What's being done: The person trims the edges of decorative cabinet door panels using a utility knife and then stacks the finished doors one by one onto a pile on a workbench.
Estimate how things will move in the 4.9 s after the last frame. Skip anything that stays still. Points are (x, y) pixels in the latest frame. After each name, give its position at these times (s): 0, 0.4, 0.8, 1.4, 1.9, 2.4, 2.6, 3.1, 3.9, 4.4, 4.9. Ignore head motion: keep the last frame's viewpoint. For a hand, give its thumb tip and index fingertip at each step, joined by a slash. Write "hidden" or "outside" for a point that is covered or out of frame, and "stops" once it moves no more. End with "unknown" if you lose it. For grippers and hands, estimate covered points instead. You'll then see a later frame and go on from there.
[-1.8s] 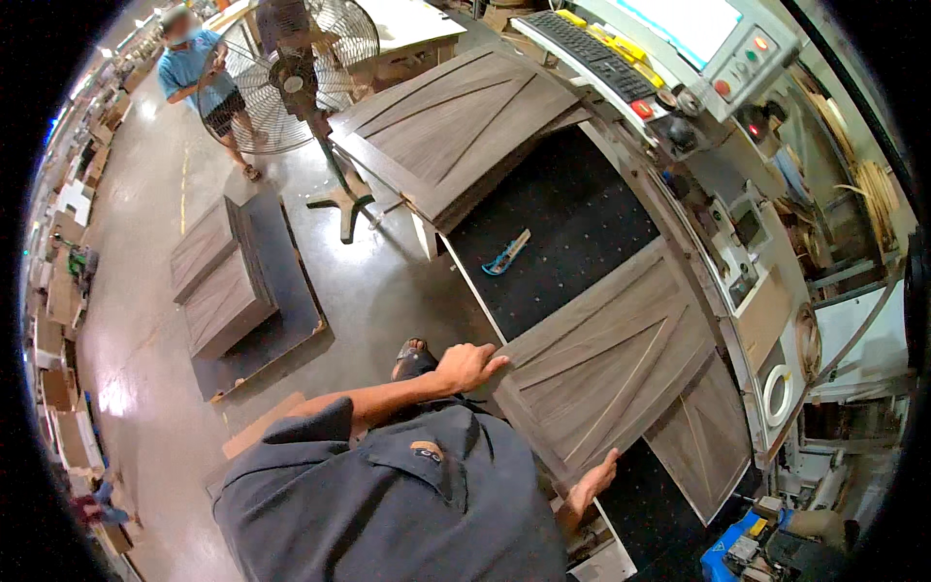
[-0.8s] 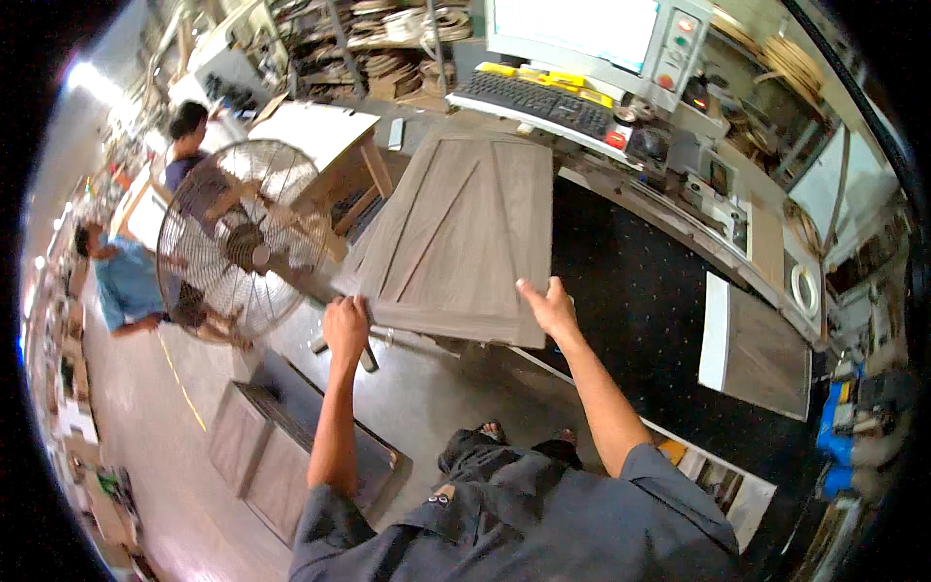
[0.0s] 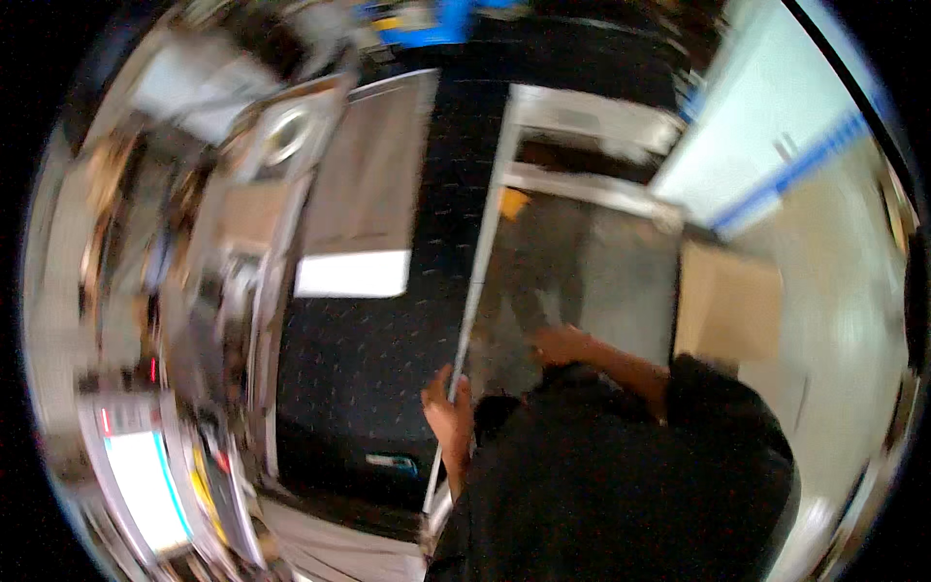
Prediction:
grey-brown cabinet door panel: (371, 172) (371, 172) (371, 172) (371, 172) (371, 172) (371, 172) (371, 172) (371, 172) (378, 159) (335, 160) (367, 150)
grey-brown cabinet door panel: hidden (763, 398) (763, 398) (775, 397) (772, 344) (631, 202) (506, 193) (410, 292) (473, 236) (450, 232) (444, 157)
left hand: (460, 380)/(446, 371) (506, 284)/(496, 263) (594, 311)/(588, 296) (709, 336)/(696, 333) (727, 322)/(725, 312) (607, 275)/(611, 234) (479, 328)/(401, 338) (468, 370)/(455, 361) (607, 378)/(582, 379) (530, 290)/(532, 281) (453, 172)/(462, 175)
right hand: (536, 354)/(536, 343) (650, 354)/(657, 353) (716, 387)/(730, 389) (721, 399)/(732, 397) (770, 370)/(752, 373) (742, 249)/(730, 237) (683, 224)/(663, 201) (522, 189)/(502, 178) (422, 142)/(402, 143) (360, 122)/(346, 127) (391, 147)/(374, 145)

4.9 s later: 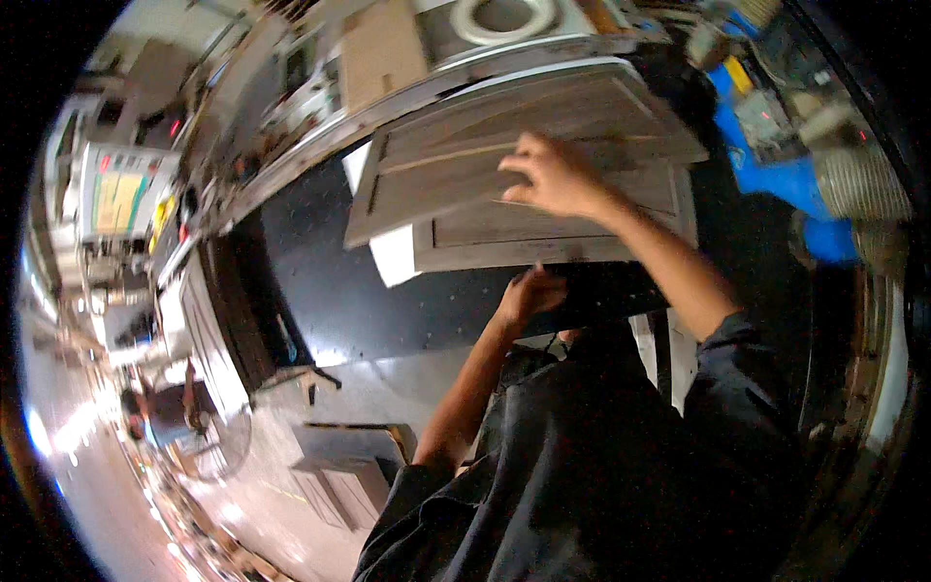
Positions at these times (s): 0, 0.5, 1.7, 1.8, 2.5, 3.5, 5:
grey-brown cabinet door panel: (509, 148) (560, 193) (538, 165) (545, 165) (585, 133) (571, 138) (578, 138)
grey-brown cabinet door panel: (560, 233) (650, 100) hidden hidden hidden hidden hidden
white backing board: (390, 255) (390, 255) (416, 133) (420, 128) (464, 108) (459, 114) (484, 147)
left hand: (535, 265)/(546, 265) (427, 262)/(391, 251) (381, 215)/(360, 215) (383, 214)/(362, 212) (474, 237)/(427, 195) (469, 204)/(432, 195) (469, 232)/(432, 202)
right hand: (510, 199)/(508, 167) (647, 223)/(685, 208) (649, 199)/(685, 181) (651, 203)/(687, 185) (642, 190)/(655, 208) (673, 90)/(691, 94) (659, 168)/(707, 173)

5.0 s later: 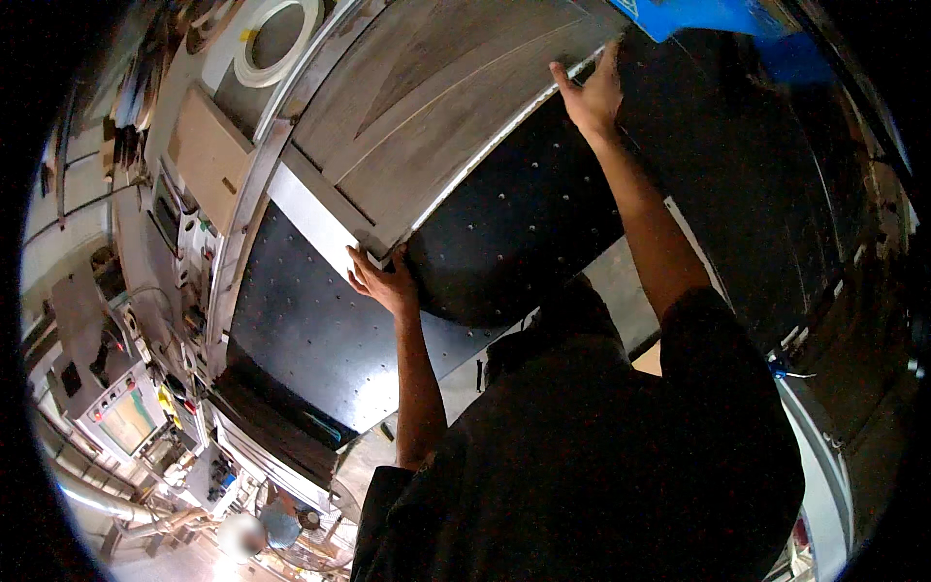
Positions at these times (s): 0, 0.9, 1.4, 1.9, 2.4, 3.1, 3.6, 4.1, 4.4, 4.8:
grey-brown cabinet door panel: (436, 95) (609, 126) (513, 69) (525, 94) (522, 103) (406, 199) stops
blue utility knife: (323, 426) (323, 426) (323, 426) (323, 426) (323, 426) (323, 426) (322, 409) (404, 450) (441, 495) (381, 487)
white backing board: (313, 218) (349, 219) (330, 207) (329, 229) (320, 208) (331, 372) stops
left hand: (400, 251)/(346, 251) (368, 239)/(319, 242) (395, 241)/(344, 244) (390, 231)/(349, 231) (373, 215)/(335, 213) (424, 377)/(397, 382) (333, 396)/(329, 404) (410, 438)/(413, 434) (442, 484)/(446, 481) (387, 479)/(388, 475)
right hand: (548, 66)/(608, 39) (529, 61)/(592, 38) (543, 70)/(601, 44) (538, 72)/(590, 43) (701, 372)/(701, 365) (598, 315)/(596, 310) (627, 329)/(626, 325) (330, 454)/(315, 450) (327, 474)/(314, 476) (334, 480)/(313, 475)

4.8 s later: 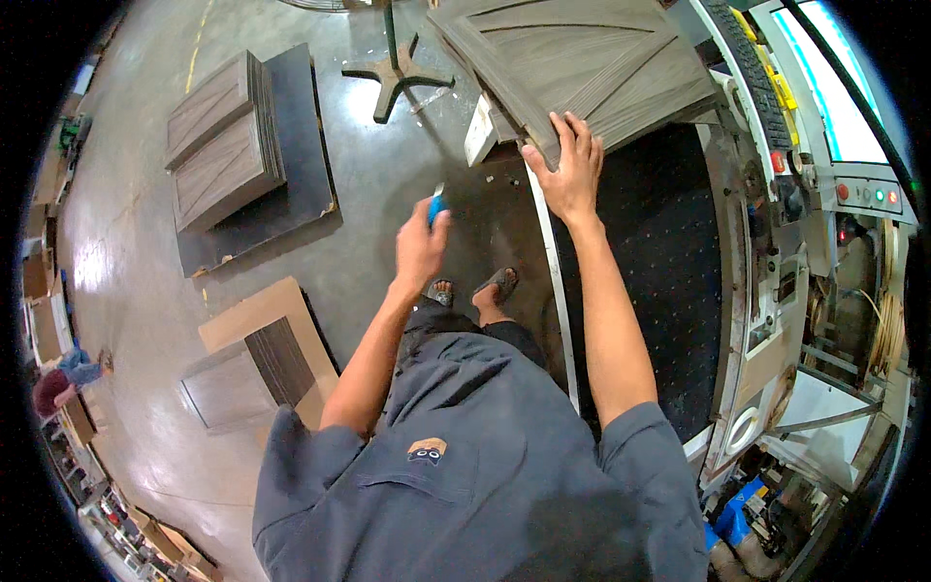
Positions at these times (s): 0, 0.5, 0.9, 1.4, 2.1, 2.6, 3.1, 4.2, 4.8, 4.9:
blue utility knife: (435, 208) (504, 168) (508, 163) (504, 168) (503, 165) (506, 166) (475, 189) (478, 199) (496, 173) (504, 167)
left hand: (437, 217)/(430, 207) (507, 177)/(502, 157) (507, 176)/(503, 158) (505, 181)/(500, 164) (505, 176)/(501, 156) (507, 178)/(505, 158) (483, 200)/(476, 186) (485, 208)/(479, 194) (502, 185)/(497, 166) (512, 180)/(507, 160)

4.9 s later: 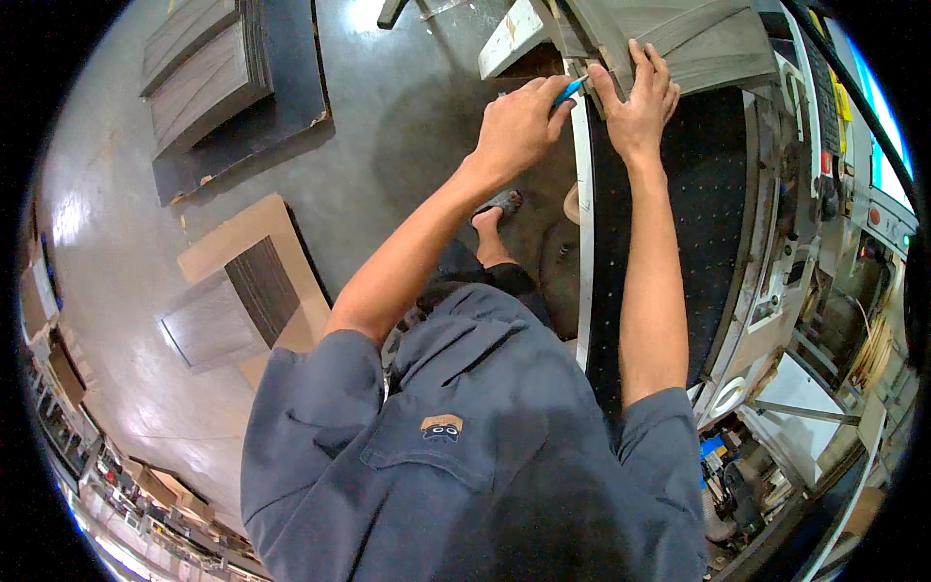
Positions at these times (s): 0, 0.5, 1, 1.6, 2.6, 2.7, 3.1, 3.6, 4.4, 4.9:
blue utility knife: (569, 90) (577, 93) (578, 94) (480, 141) (546, 112) (546, 111) (545, 103) (543, 107) (420, 204) (617, 220)
left hand: (569, 106)/(565, 82) (576, 110)/(577, 83) (576, 112)/(580, 83) (488, 148)/(481, 133) (572, 70)/(582, 88) (576, 72)/(584, 89) (580, 69)/(585, 88) (585, 73)/(586, 91) (428, 184)/(438, 194) (595, 218)/(622, 210)
right hand: (588, 75)/(633, 45) (587, 76)/(630, 44) (589, 76)/(629, 45) (574, 65)/(627, 37) (568, 78)/(626, 38) (571, 79)/(628, 39) (570, 76)/(626, 37) (572, 77)/(626, 38) (592, 39)/(609, 35) (552, 336)/(551, 331)

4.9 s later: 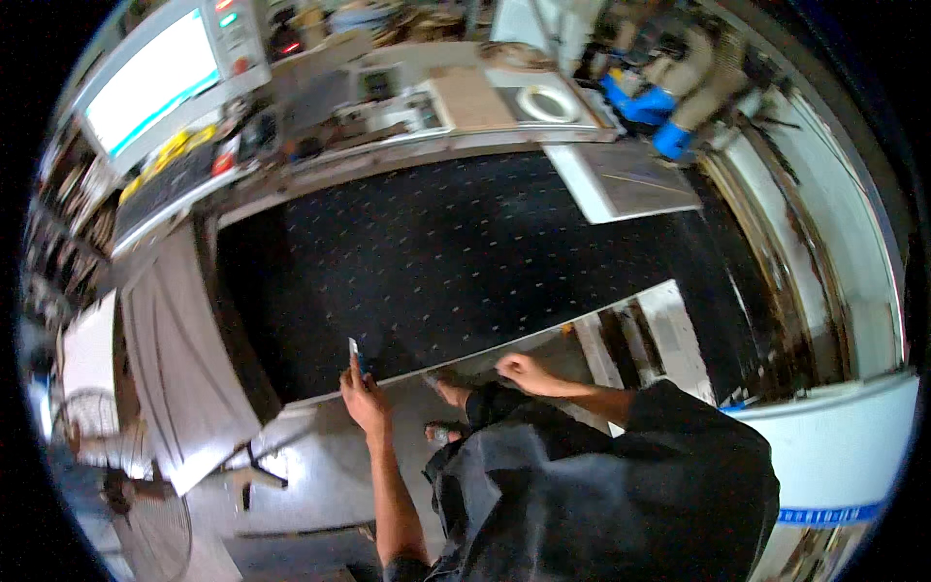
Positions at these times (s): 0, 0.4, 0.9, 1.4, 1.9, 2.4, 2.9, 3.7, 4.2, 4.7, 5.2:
grey-brown cabinet door panel: (637, 178) (637, 178) (637, 178) (637, 178) (541, 188) (561, 208) (531, 241) (401, 304) (196, 389) (166, 346) hidden
blue utility knife: (356, 364) (354, 307) (347, 316) stops
left hand: (362, 381)/(347, 361) (361, 320)/(342, 303) (400, 332)/(384, 314) (401, 330)/(382, 317) (511, 315)/(494, 293) (526, 303)/(533, 320) (572, 331)/(573, 338) (452, 394)/(445, 386) (243, 527)/(240, 483) (256, 400)/(227, 386) (521, 414)/(534, 400)
right hand: (491, 371)/(489, 369) (552, 391)/(553, 383) (593, 272)/(605, 262) (592, 269)/(606, 255) (584, 228)/(579, 203) (570, 280)/(564, 257) (589, 227)/(600, 213) (527, 243)/(527, 250) (288, 358)/(288, 356) (420, 395)/(415, 399) (561, 455)/(562, 459)

